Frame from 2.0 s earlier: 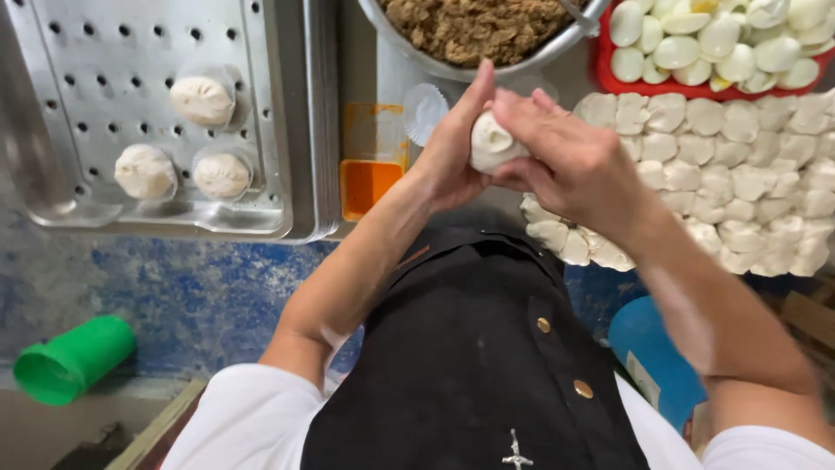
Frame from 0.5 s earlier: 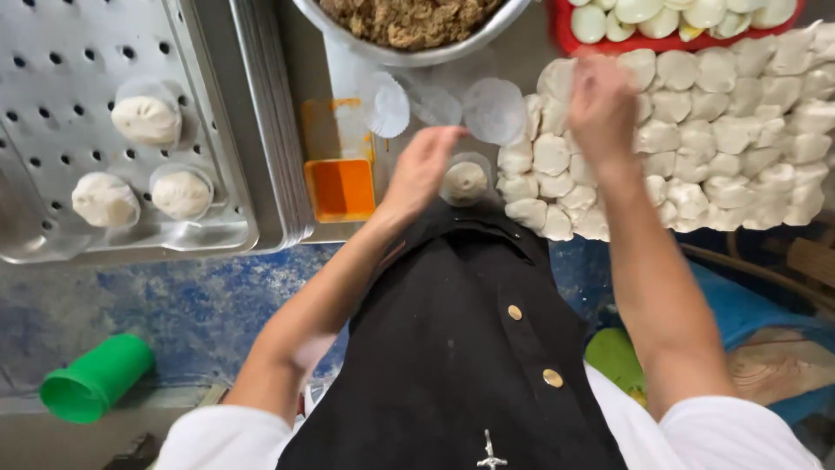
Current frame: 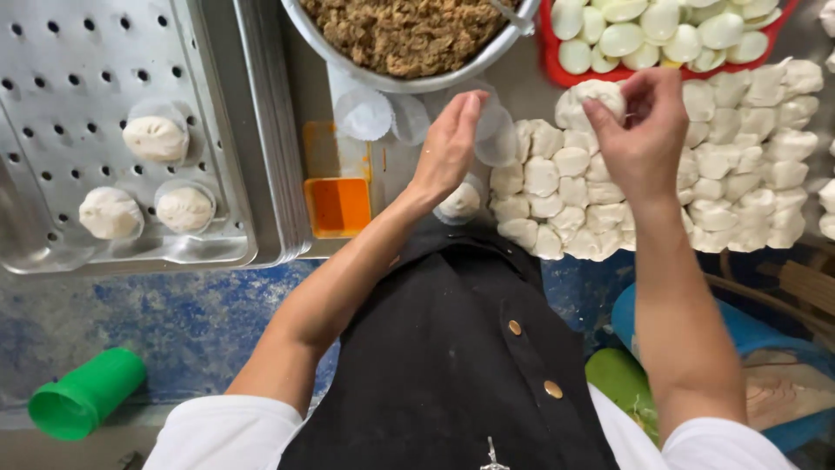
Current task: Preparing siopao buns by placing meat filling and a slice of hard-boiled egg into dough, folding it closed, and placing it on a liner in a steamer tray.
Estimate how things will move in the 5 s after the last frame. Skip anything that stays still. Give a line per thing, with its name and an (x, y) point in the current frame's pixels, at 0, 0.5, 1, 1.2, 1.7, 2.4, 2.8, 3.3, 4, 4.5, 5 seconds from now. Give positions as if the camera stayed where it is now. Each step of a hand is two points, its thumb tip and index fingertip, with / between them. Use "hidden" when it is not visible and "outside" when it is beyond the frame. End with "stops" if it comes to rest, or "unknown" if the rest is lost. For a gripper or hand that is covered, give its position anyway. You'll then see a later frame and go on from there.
white siopao dough piece: (594, 103) (464, 137) (430, 153) (418, 168) (393, 125) (388, 14) outside outside outside (388, 5) (402, 22)
metal spoon: (511, 16) (511, 16) (511, 16) (511, 16) outside outside outside outside outside outside outside
left hand: (475, 102)/(484, 93) (441, 65)/(530, 30) (365, 62)/(461, 17) (383, 115)/(452, 99) (377, 104)/(401, 105) (376, 6)/outside outside outside outside outside (375, 7)/outside
right hand: (575, 109)/(609, 98) (446, 111)/(502, 12) (473, 127)/(487, 30) (466, 148)/(480, 133) outside outside outside outside outside outside outside

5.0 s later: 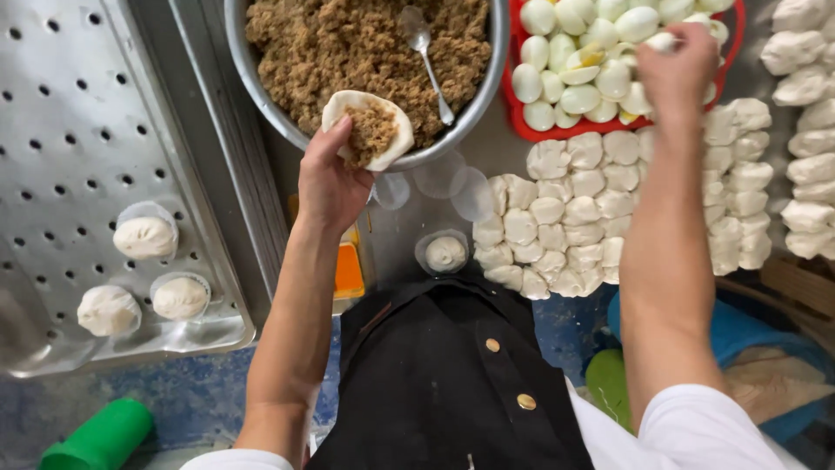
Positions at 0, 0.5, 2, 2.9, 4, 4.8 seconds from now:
white siopao dough piece: (367, 129) (327, 189) (379, 213) (353, 247) (357, 232) (368, 255)
hard-boiled egg piece: (661, 43) (402, 212) (393, 211) (359, 257) (363, 242) (363, 264)
left hand: (340, 119)/(359, 105) (305, 183)/(320, 168) (372, 206)/(387, 192) (362, 259)/(363, 227) (371, 250)/(360, 212) (381, 266)/(384, 237)
right hand: (645, 54)/(668, 30) (402, 221)/(397, 196) (397, 214)/(395, 194) (404, 234)/(403, 218) (390, 241)/(395, 231) (391, 254)/(390, 244)

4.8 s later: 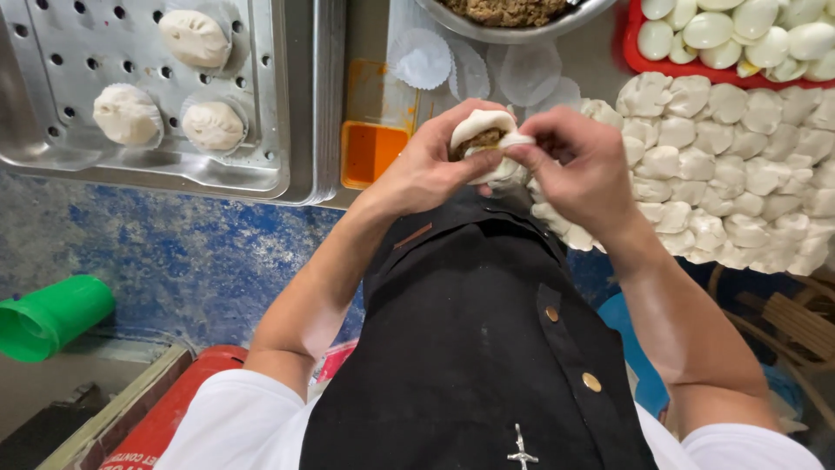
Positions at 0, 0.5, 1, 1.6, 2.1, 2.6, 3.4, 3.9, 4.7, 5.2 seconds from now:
white siopao dough piece: (487, 141) (489, 138) (531, 26) outside outside outside outside outside (545, 11) (543, 12)
hard-boiled egg piece: (478, 151) (505, 96) (533, 39) outside outside hidden hidden hidden hidden hidden
left hand: (500, 156)/(514, 124) (501, 152)/(518, 128) (530, 24)/outside outside outside outside outside outside outside outside
right hand: (512, 148)/(519, 133) (504, 150)/(509, 126) (549, 17)/(566, 0) outside outside outside (558, 1)/outside outside (581, 10)/outside (569, 21)/(581, 1)

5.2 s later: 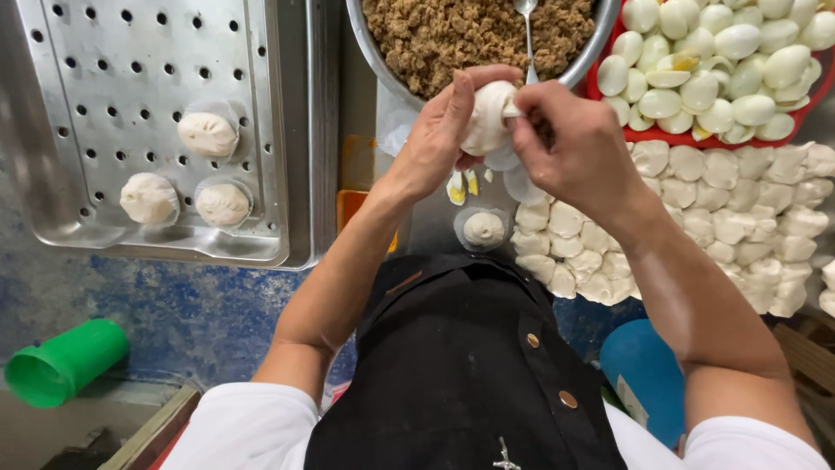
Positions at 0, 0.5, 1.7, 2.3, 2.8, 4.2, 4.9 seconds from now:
white siopao bun: (484, 228) (484, 228) (484, 228) (484, 228) (484, 228) (61, 223) (66, 193)
white siopao dough piece: (489, 117) (478, 109) (454, 143) (456, 170) (521, 194) (119, 144) (47, 111)
round paper liner: (481, 228) (481, 228) (481, 228) (481, 228) (481, 228) (79, 224) (73, 199)
round paper liner: hidden hidden hidden hidden (531, 164) (138, 161) (51, 118)
left hand: (458, 82)/(515, 79) (426, 74)/(490, 74) (423, 87)/(466, 113) (424, 112)/(491, 124) (453, 184)/(462, 174) (94, 229)/(119, 230) (78, 165)/(86, 165)
right hand: (512, 122)/(519, 108) (500, 116)/(511, 102) (476, 163)/(472, 122) (449, 217)/(471, 133) (506, 207)/(524, 178) (128, 166)/(113, 127) (222, 185)/(201, 144)

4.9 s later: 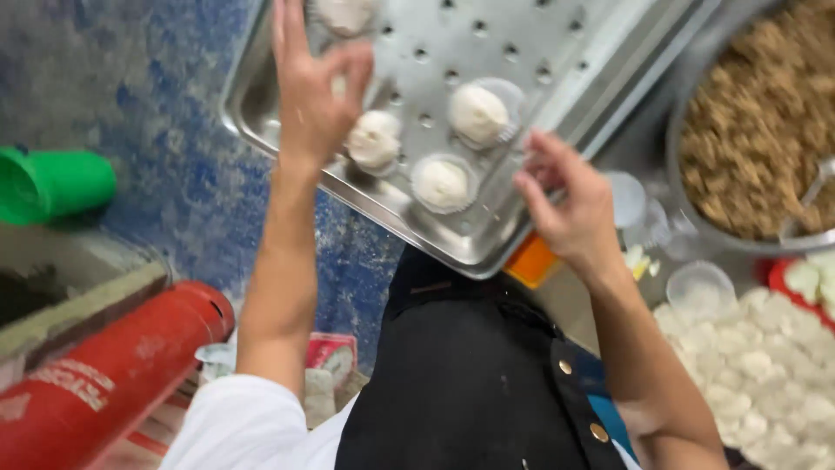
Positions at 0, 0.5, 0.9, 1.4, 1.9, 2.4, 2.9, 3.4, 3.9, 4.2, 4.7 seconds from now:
white siopao bun: (297, 54) (277, 21) stops
white siopao dough piece: (787, 340) (787, 340) (787, 340) (752, 323) (828, 413) outside outside (818, 296) (794, 203) (823, 179) outside
metal spoon: (809, 196) (809, 196) (809, 196) (809, 196) (809, 196) (809, 196) (809, 196) (823, 139) (789, 157) (794, 138) outside
round paper liner: (287, 57) (262, 25) stops
round paper liner: (701, 290) (701, 290) (703, 272) (743, 249) stops
left hand: (372, 59)/(365, 57) (474, 66)/(450, 3) (699, 264)/(665, 259) (697, 231)/(670, 226) (779, 264)/(832, 287) (795, 269)/outside (806, 258)/(824, 242) (702, 280)/(696, 269) (694, 167)/(692, 167) (726, 149)/(719, 142) (811, 73)/outside
right hand: (518, 179)/(533, 131) (706, 294)/(715, 281) (749, 287)/(767, 276) (691, 289)/(711, 271) (756, 353)/(758, 343) outside (812, 361)/(827, 349) (826, 150)/(827, 153) (822, 175)/(801, 167) (814, 153)/(800, 150) outside

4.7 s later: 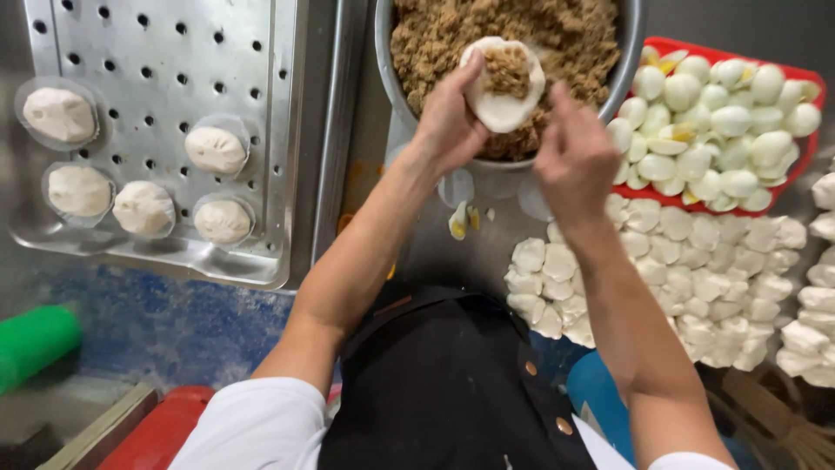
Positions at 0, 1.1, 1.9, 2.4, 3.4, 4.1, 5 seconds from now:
white siopao dough piece: (502, 84) (499, 88) (451, 118) (504, 105) (486, 115) (422, 174) (434, 234)
metal spoon: (553, 76) (509, 83) (527, 90) (514, 93) (523, 124) (559, 154) (559, 154)
left hand: (472, 53)/(504, 51) (468, 65)/(498, 60) (456, 110)/(455, 88) (482, 78)/(503, 75) (489, 102)/(489, 88) (402, 166)/(423, 147) (421, 220)/(440, 208)
right hand: (556, 121)/(556, 82) (527, 141)/(524, 110) (544, 105)/(534, 94) (539, 147)/(537, 116) (538, 166)/(538, 135) (510, 212)/(508, 209) (452, 245)/(459, 238)

